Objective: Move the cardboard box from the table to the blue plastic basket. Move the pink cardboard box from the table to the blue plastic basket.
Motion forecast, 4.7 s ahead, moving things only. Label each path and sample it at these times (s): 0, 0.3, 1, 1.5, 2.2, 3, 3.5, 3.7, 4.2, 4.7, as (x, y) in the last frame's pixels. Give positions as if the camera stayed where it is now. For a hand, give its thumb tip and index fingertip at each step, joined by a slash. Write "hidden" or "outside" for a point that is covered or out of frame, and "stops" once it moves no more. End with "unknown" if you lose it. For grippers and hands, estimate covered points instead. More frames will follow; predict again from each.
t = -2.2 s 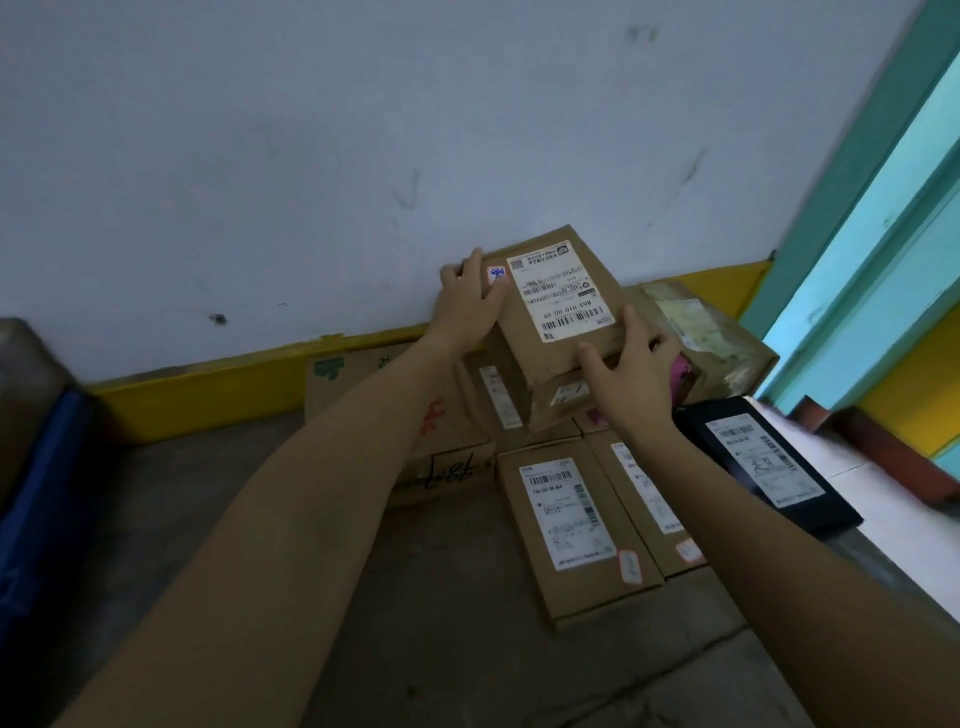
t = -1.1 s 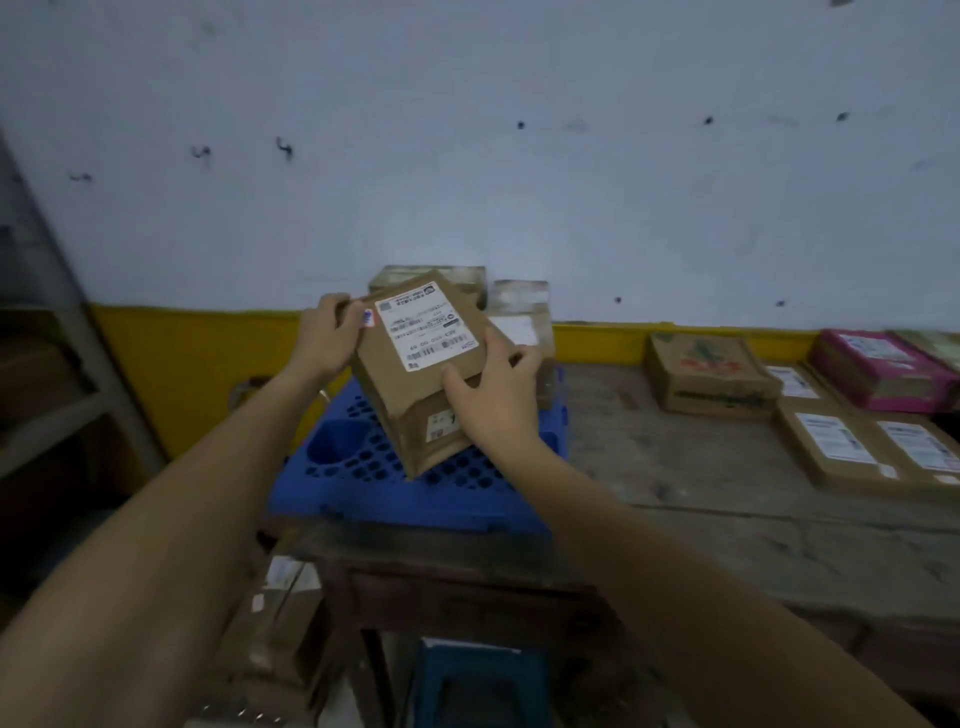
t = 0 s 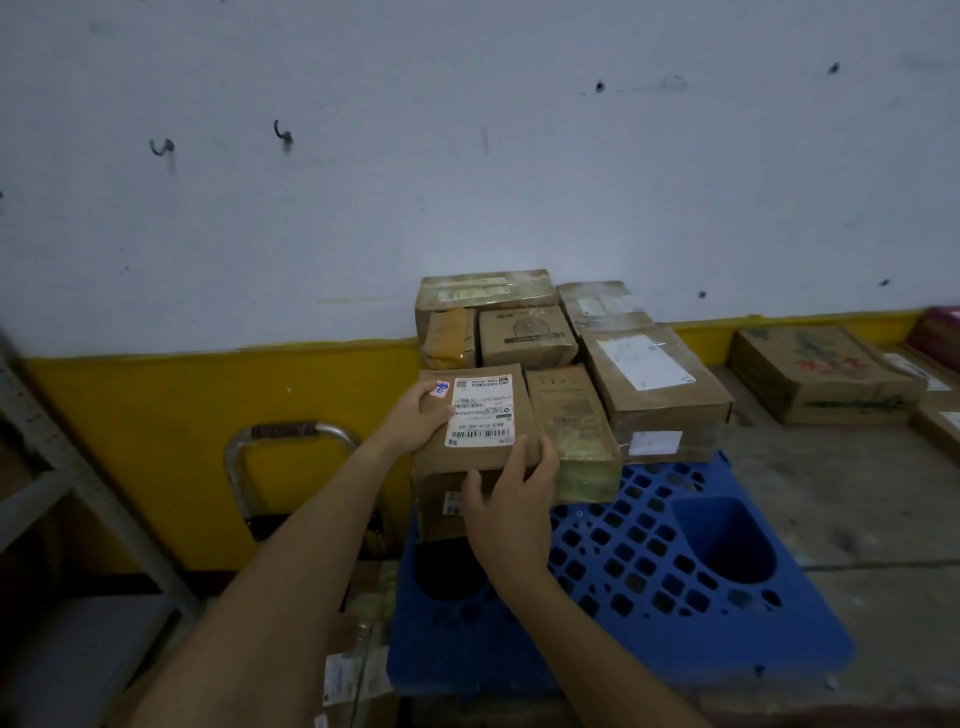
pink cardboard box: (941, 335) (941, 335) (941, 335) (941, 335) (941, 335) outside outside outside outside (769, 506)
left hand: (452, 404)/(437, 380) (455, 397)/(441, 374) (467, 330)/(450, 316) (827, 330)/(784, 303) outside outside/(937, 307) outside/(923, 299) outside/(921, 280) outside/(919, 325) (803, 508)/(703, 478)
right hand: (476, 459)/(527, 422) (475, 454)/(524, 417) (553, 416)/(575, 387) outside outside outside outside outside outside outside

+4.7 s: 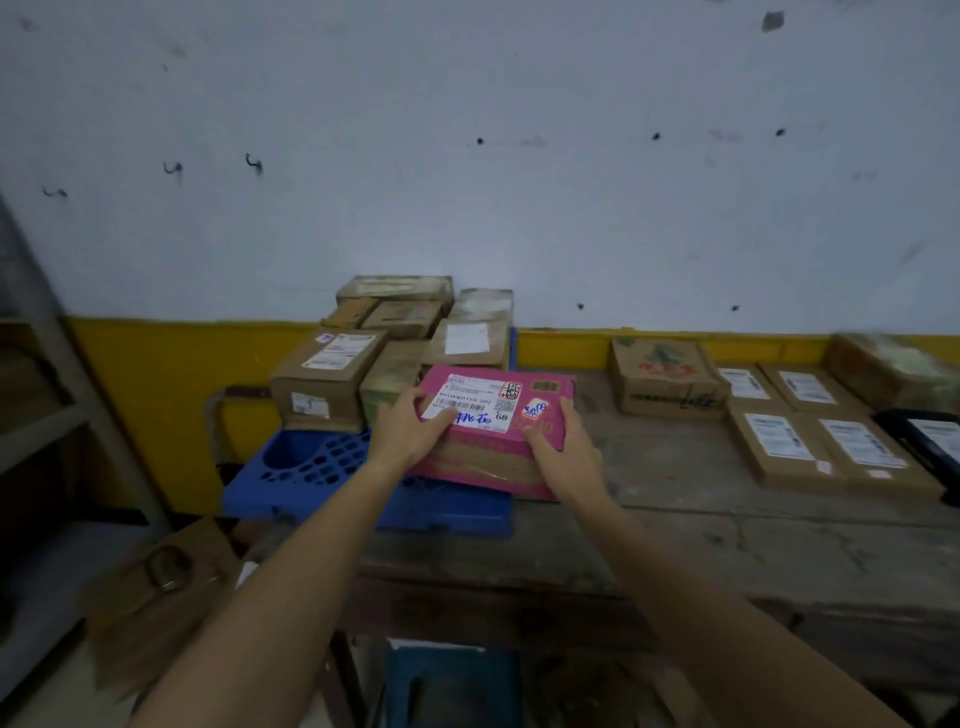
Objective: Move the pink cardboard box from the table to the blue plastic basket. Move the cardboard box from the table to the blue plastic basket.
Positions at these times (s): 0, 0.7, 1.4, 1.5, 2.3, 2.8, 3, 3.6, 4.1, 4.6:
taped brown box with yellowish label: (891, 372) (891, 372) (891, 372) (891, 372) (891, 372) (891, 372) (891, 372) (897, 371) (905, 355) (938, 304)
left hand: (455, 405)/(423, 392) (451, 420)/(425, 404) (443, 396)/(417, 386) (445, 379)/(418, 369) (807, 379)/(763, 355) (908, 357)/(874, 338) (889, 343)/(859, 330) (869, 343)/(853, 335) (881, 322)/(864, 317) (902, 275)/(885, 257)
right hand: (527, 419)/(565, 393) (510, 417)/(543, 397) (521, 409)/(554, 385) (534, 407)/(566, 381) (887, 433)/(898, 395) outside (959, 391)/outside (934, 373)/(958, 369) (939, 358)/outside outside

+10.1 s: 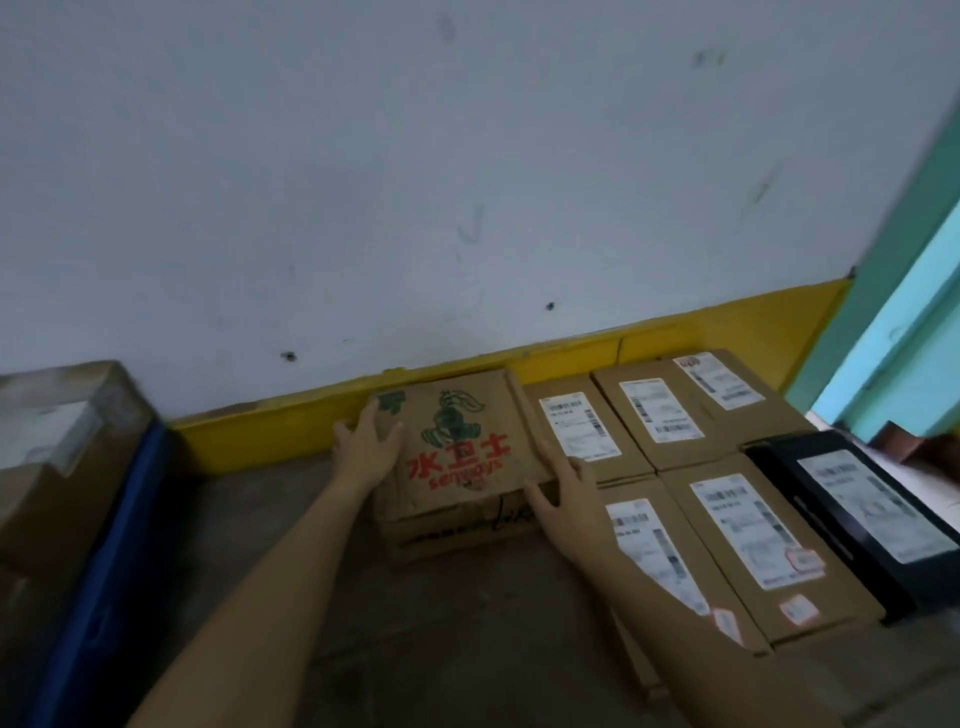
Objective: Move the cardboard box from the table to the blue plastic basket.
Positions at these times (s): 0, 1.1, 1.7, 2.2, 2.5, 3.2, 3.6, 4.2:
brown box with red and green print: (454, 458) (421, 459) (284, 600) outside outside outside outside outside
left hand: (399, 419)/(370, 396) (355, 399)/(323, 366) (110, 497)/(49, 414) outside outside outside outside outside
right hand: (524, 474)/(542, 435) (501, 486)/(512, 442) (464, 688)/(489, 538) outside/(110, 555) outside outside outside outside

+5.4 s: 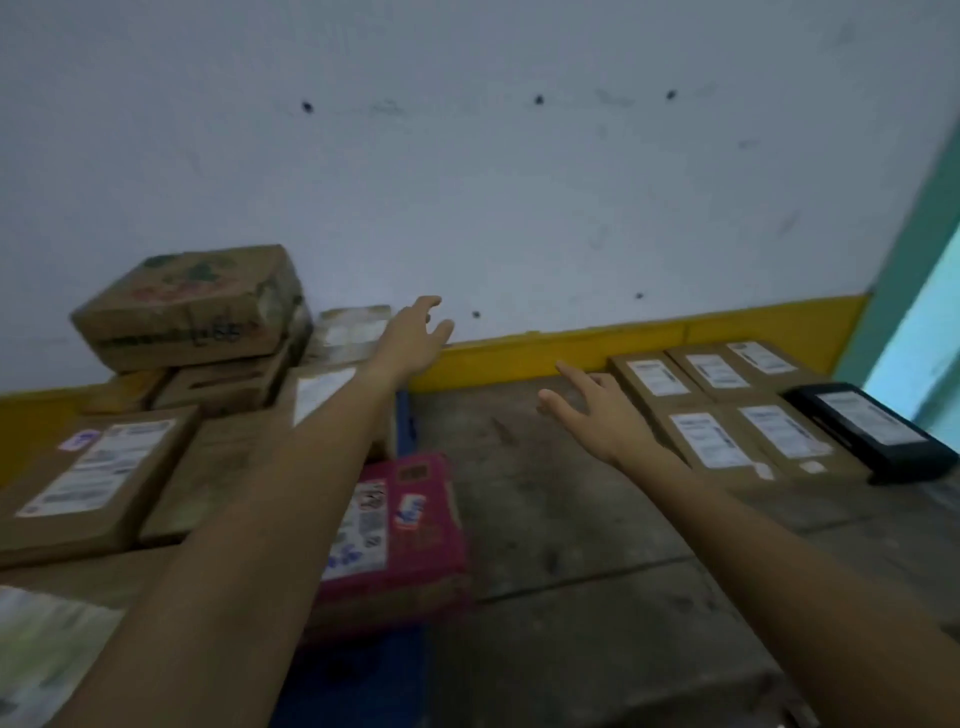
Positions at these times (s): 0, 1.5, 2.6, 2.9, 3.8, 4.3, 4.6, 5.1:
flat brown box with one red-edged sticker: (714, 446) (711, 451) (561, 367) (464, 310) (347, 323) (348, 319) stops
left hand: (451, 320)/(438, 299) (672, 429)/(653, 408) (520, 346)/(484, 315) (432, 290)/(405, 266) (338, 313)/(329, 305) (346, 296)/(340, 290) (434, 286)/(418, 271) (664, 380)/(648, 366)
right hand: (542, 388)/(558, 357) (731, 480)/(756, 460) (594, 416)/(608, 377) (491, 342)/(513, 308) (344, 331)/(367, 319) (365, 319)/(389, 310) (485, 328)/(509, 319) (737, 407)/(760, 407)

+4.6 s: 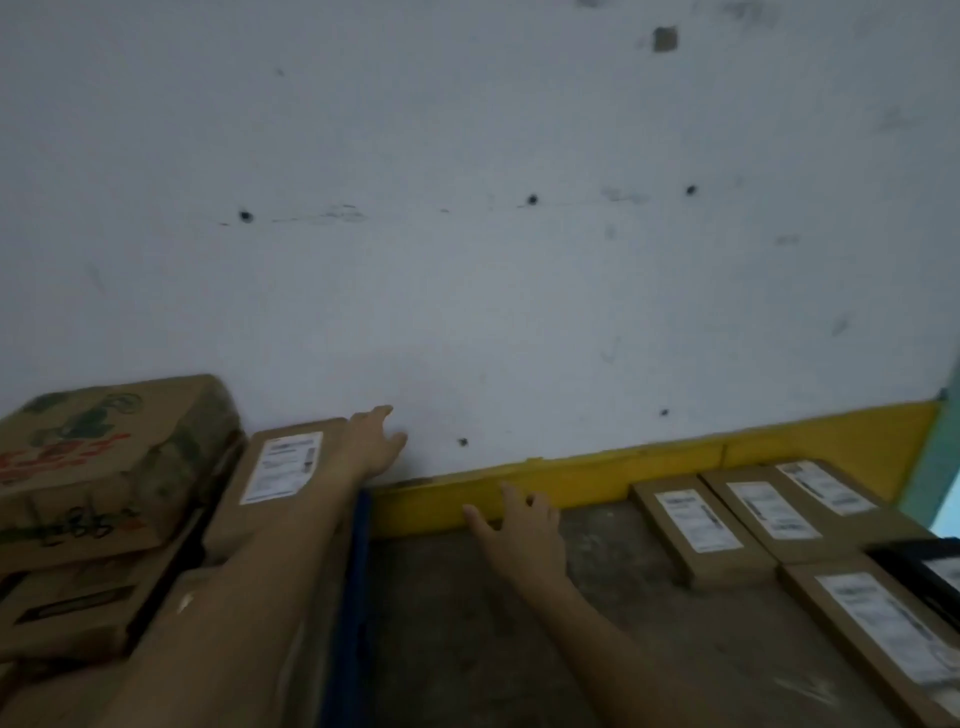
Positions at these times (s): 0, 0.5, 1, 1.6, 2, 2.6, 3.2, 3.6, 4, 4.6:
flat brown box with two red-edged stickers: (885, 630) (885, 630) (921, 638) (922, 640) (915, 647) (716, 535) (394, 590) (218, 623) (219, 636) (207, 622)
left hand: (404, 427)/(387, 404) (717, 547)/(691, 517) (837, 593)/(807, 558) (835, 589)/(793, 544) (824, 581)/(784, 546) (645, 479)/(599, 450) (322, 531)/(291, 483) (185, 553)/(165, 517) (196, 565)/(201, 548) (339, 476)/(333, 450)
right hand: (468, 500)/(503, 475) (834, 605)/(861, 595) outside outside outside (780, 608)/(789, 569) (436, 709)/(480, 628) outside/(277, 632) outside/(250, 649) (492, 616)/(517, 571)

